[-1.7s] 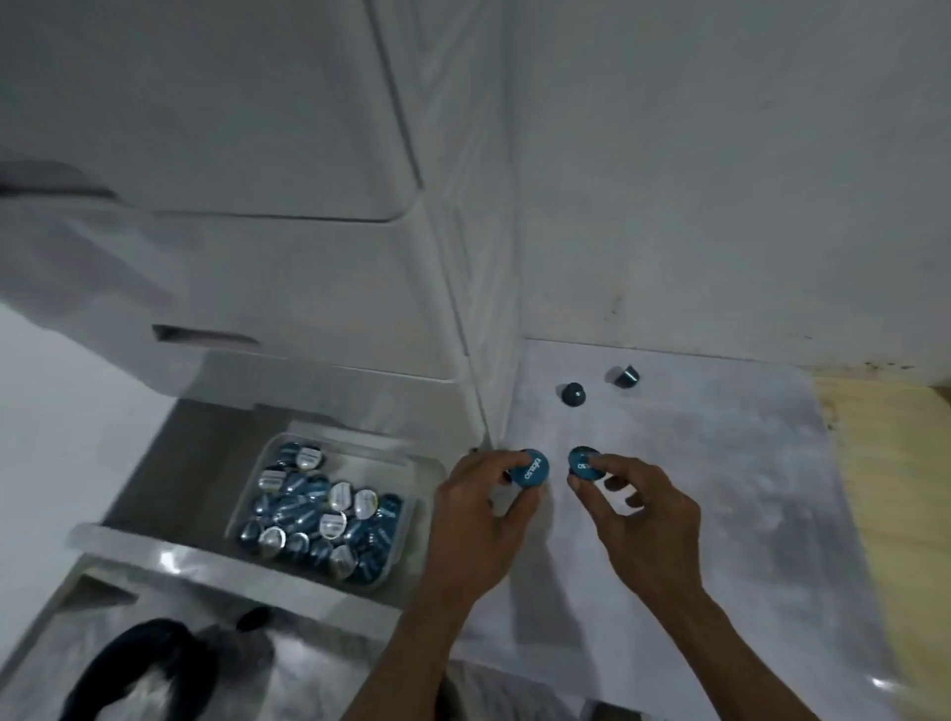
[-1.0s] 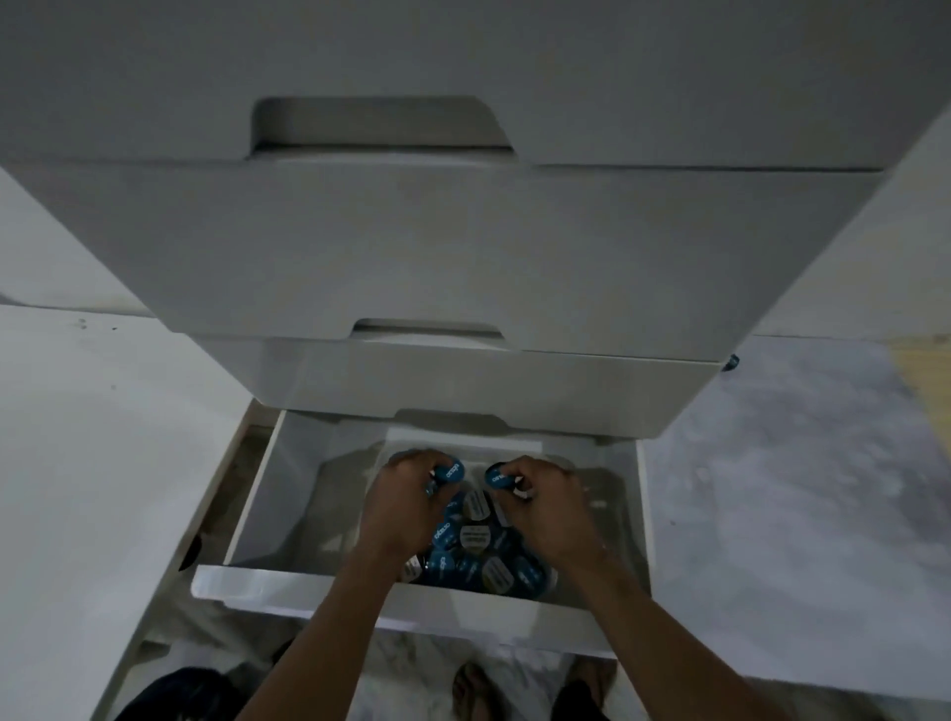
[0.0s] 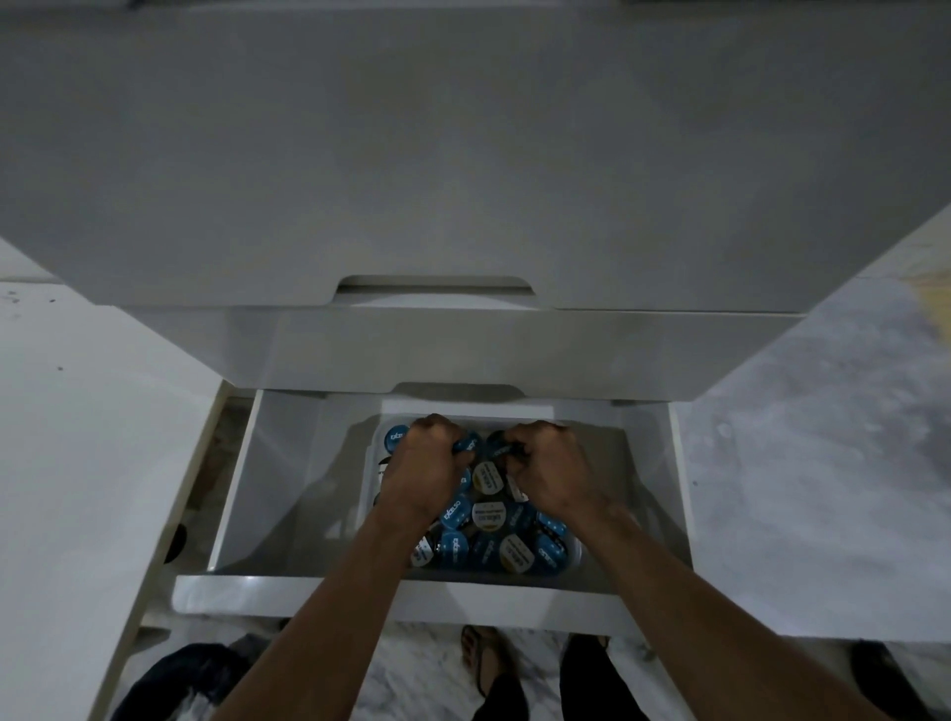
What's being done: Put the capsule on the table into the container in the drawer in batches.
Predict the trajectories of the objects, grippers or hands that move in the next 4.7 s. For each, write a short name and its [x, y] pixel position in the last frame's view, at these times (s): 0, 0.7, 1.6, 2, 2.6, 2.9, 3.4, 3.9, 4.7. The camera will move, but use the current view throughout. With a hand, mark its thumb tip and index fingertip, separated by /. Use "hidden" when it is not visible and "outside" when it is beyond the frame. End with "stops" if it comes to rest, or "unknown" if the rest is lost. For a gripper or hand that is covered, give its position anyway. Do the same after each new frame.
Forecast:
dark coffee capsule with white lid: [700, 331] [700, 331] [700, 331] [702, 337] [714, 337] [711, 338] [721, 335] [854, 399] [524, 448]
blue coffee capsule: [750, 305] [750, 305] [750, 305] [749, 310] [760, 316] [756, 317] [776, 318] [855, 369] [561, 449]
left hand: [467, 450]/[460, 447] [574, 464]/[557, 440] [750, 343]/[731, 307] [694, 342]/[694, 332] [725, 340]/[714, 330] [723, 343]/[709, 332] [730, 343]/[719, 333] [856, 417]/[850, 394] [529, 457]/[531, 444]
right hand: [510, 456]/[498, 434] [627, 474]/[638, 442] [804, 327]/[802, 296] [755, 309]/[742, 291] [745, 324]/[769, 312] [743, 326]/[758, 312] [764, 323]/[780, 327] [850, 392]/[862, 363] [564, 462]/[557, 442]

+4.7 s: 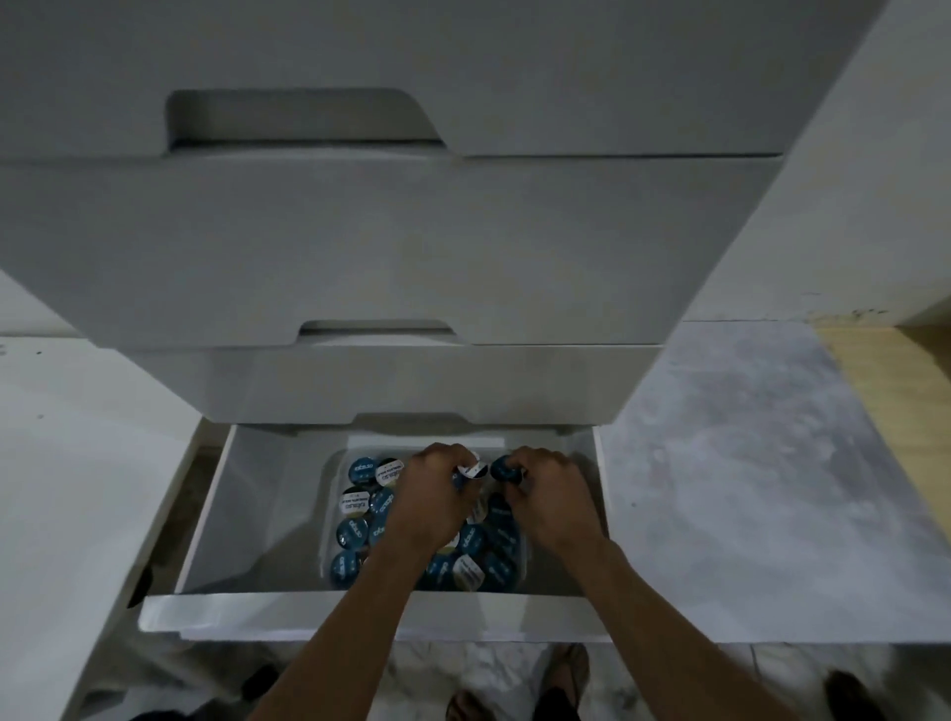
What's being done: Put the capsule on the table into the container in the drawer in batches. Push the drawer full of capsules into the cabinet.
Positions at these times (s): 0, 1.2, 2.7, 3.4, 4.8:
white plastic drawer: [401, 541] [401, 541] [401, 541] [401, 541] [442, 464]
left hand: [477, 478]/[478, 466] [470, 474]/[471, 482] [440, 512]/[419, 472] [368, 686]/[325, 603] [324, 560]/[304, 495]
right hand: [507, 481]/[501, 464] [510, 494]/[507, 495] [504, 507]/[516, 468] [489, 673]/[509, 597] [477, 545]/[520, 479]

